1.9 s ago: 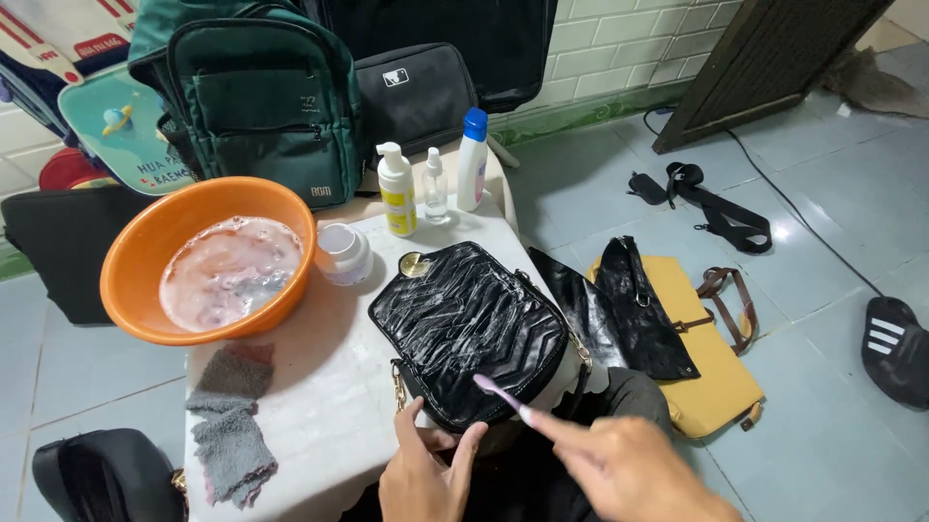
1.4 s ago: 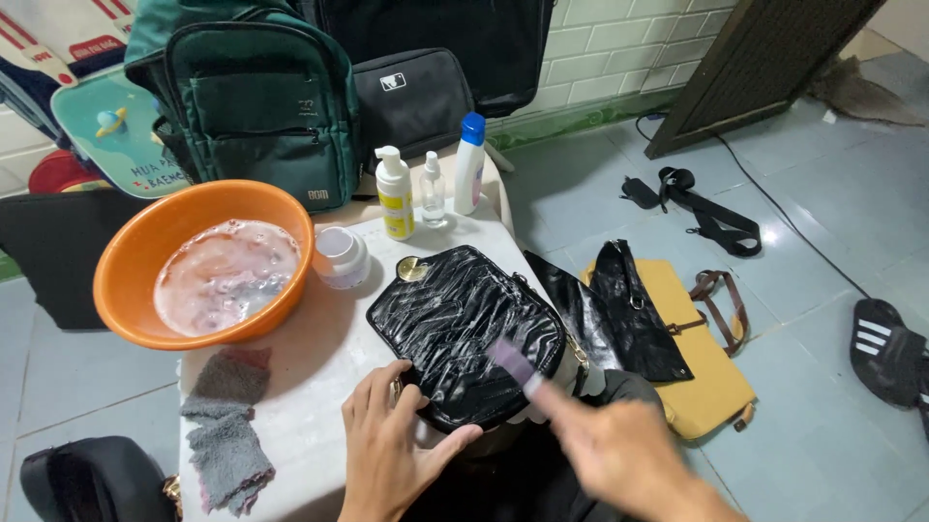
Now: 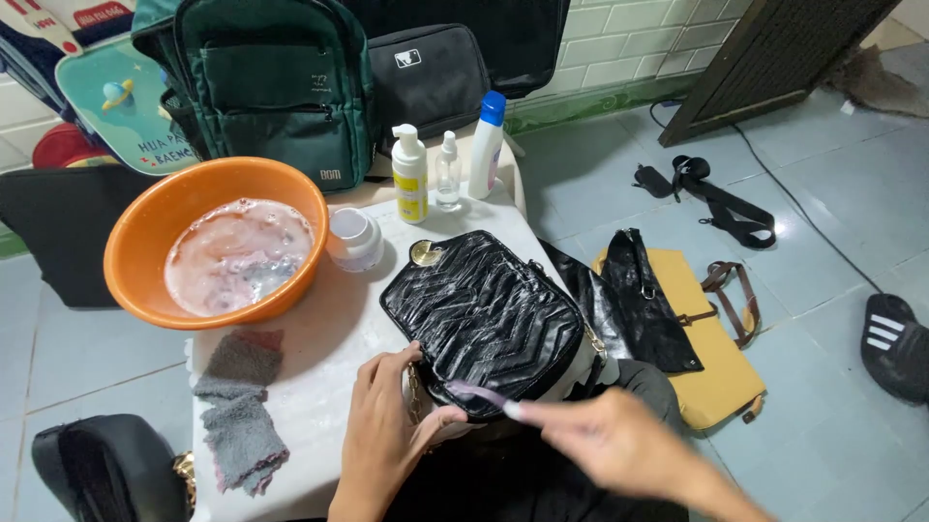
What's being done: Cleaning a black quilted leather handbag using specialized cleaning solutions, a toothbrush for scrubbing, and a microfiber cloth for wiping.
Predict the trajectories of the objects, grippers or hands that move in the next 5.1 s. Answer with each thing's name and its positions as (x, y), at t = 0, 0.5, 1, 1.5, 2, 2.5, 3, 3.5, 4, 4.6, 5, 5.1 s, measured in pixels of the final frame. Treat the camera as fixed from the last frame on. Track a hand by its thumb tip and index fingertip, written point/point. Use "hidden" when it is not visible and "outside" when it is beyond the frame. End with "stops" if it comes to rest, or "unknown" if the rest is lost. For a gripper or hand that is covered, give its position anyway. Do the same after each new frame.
pink and white toothbrush: (515, 410) (507, 410) (542, 378) (574, 374) (528, 421) (563, 357) (559, 333) (500, 372) (530, 315) (588, 352) (539, 429) (561, 402)
right hand: (557, 427)/(521, 404) (557, 426)/(517, 405) (575, 413)/(537, 394) (609, 406)/(579, 379) (566, 435)/(533, 393) (581, 401)/(553, 354) (577, 371)/(558, 343) (533, 383)/(505, 353) (545, 346)/(522, 315) (599, 386)/(567, 339) (582, 451)/(557, 398) (604, 428)/(566, 383)

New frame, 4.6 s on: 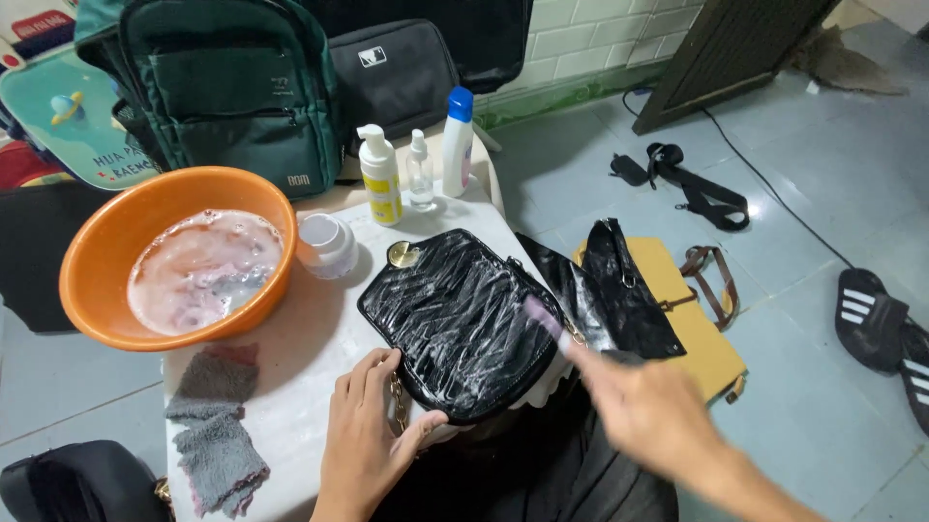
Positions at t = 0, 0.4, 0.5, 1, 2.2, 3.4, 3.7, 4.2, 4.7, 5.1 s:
pink and white toothbrush: (568, 344) (524, 424) (544, 396) (557, 389) (571, 350) (566, 286) (571, 286) (527, 259) (499, 238) (544, 255)
right hand: (580, 377)/(546, 332) (568, 443)/(540, 392) (588, 418)/(549, 376) (591, 441)/(568, 385) (593, 406)/(572, 344) (625, 302)/(572, 281) (630, 289)/(577, 278) (579, 266)/(532, 256) (551, 245)/(507, 236) (598, 257)/(548, 247)

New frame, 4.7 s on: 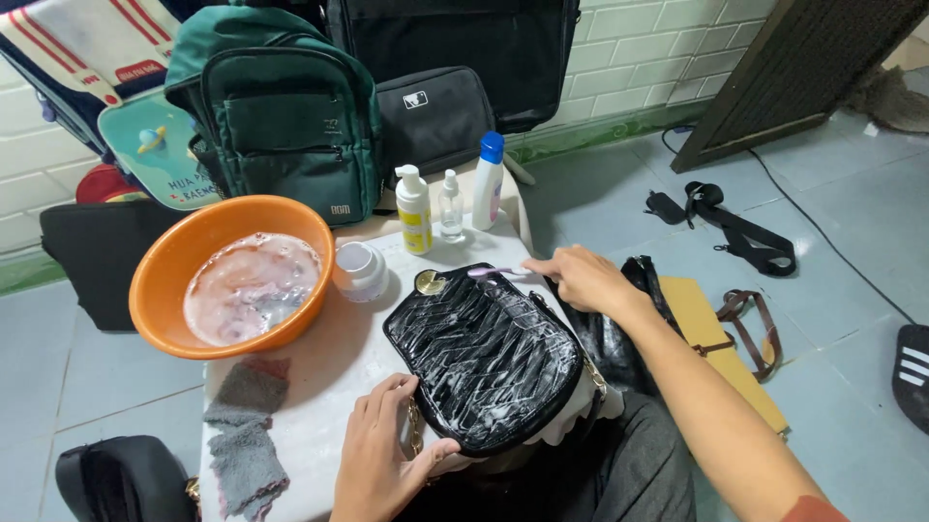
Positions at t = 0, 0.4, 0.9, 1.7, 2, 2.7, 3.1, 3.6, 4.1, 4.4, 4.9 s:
pink and white toothbrush: (523, 271) (566, 291) (549, 316) (518, 296) (546, 389) (554, 447) (563, 415) (503, 410) (483, 452) (495, 462) (548, 397)
left hand: (461, 446)/(413, 383) (461, 450)/(412, 385) (463, 450)/(413, 386) (463, 448)/(412, 383) (463, 445)/(412, 384) (464, 449)/(411, 383) (465, 446)/(414, 382) (450, 461)/(406, 394) (449, 452)/(401, 387) (460, 452)/(409, 386) (462, 451)/(410, 383)
right hand: (574, 281)/(531, 269) (621, 297)/(571, 282) (608, 314)/(559, 307) (544, 324)/(510, 301) (573, 426)/(549, 403) (597, 472)/(558, 429) (572, 461)/(549, 422) (532, 455)/(515, 411) (524, 475)/(488, 443) (534, 487)/(502, 446) (557, 443)/(547, 418)

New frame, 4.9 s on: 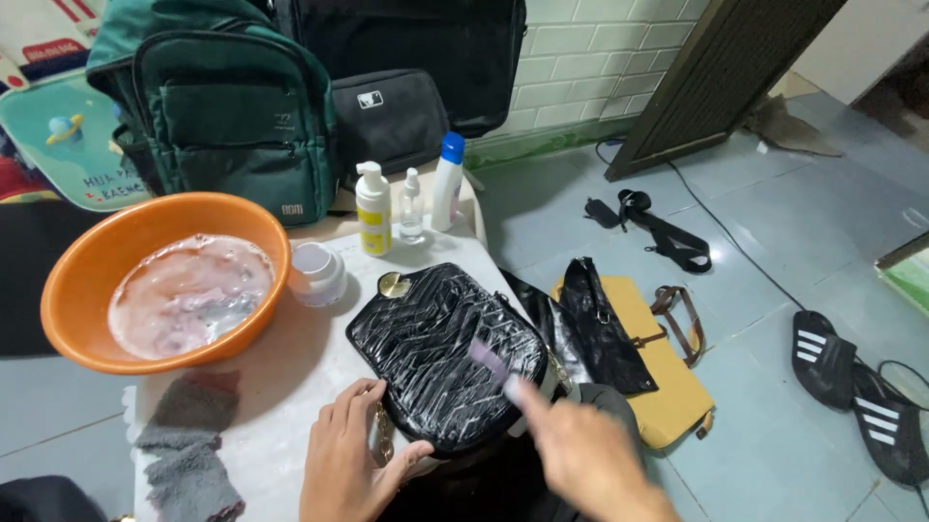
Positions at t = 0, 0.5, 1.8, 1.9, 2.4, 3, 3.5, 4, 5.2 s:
pink and white toothbrush: (517, 387) (500, 379) (483, 326) (458, 372) (462, 307) (461, 304) (481, 298) (414, 352) (501, 385)
right hand: (528, 430)/(517, 407) (532, 412)/(503, 375) (508, 361)/(480, 324) (502, 386)/(474, 354) (483, 341)/(468, 309) (482, 334)/(461, 308) (496, 330)/(480, 304) (458, 362)/(415, 335) (538, 400)/(512, 372)

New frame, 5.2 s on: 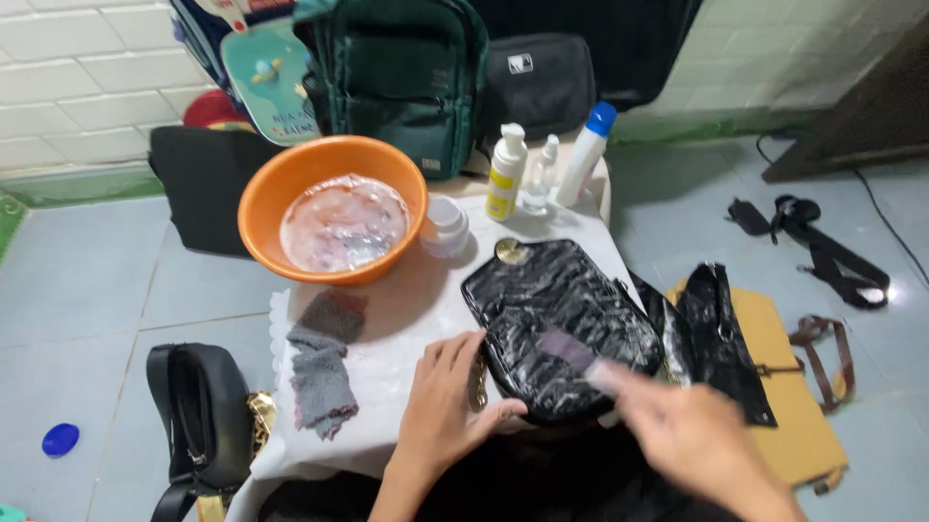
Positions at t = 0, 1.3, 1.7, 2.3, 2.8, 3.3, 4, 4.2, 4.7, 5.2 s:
pink and white toothbrush: (601, 376) (640, 357) (562, 386) (565, 388) (591, 320) (583, 301) (538, 304) (534, 290) (520, 347) (533, 362)
right hand: (640, 401)/(616, 366) (646, 391)/(639, 369) (589, 422)/(570, 393) (601, 407)/(582, 378) (599, 344)/(591, 320) (594, 327)/(582, 306) (558, 335)/(541, 314) (549, 317)/(533, 300) (551, 360)/(521, 337) (568, 381)/(545, 347)

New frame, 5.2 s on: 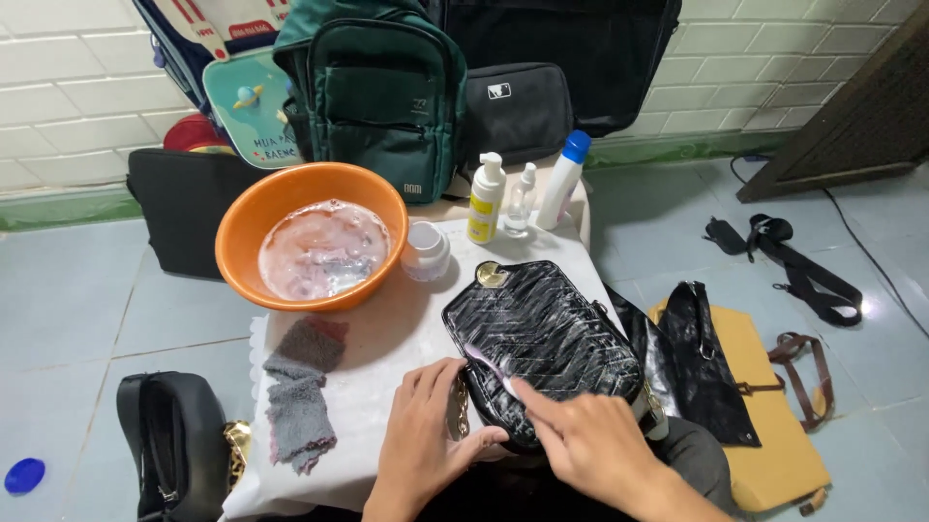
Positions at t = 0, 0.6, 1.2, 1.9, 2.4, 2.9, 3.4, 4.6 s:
pink and white toothbrush: (509, 384) (525, 396) (614, 379) (608, 457) (648, 408) (622, 430) (650, 417) (634, 408)
right hand: (545, 402)/(522, 368) (562, 426)/(545, 383) (633, 427)/(615, 382) (659, 488)/(631, 439) (672, 454)/(653, 402) (662, 473)/(640, 422) (675, 464)/(656, 416) (652, 453)/(635, 409)

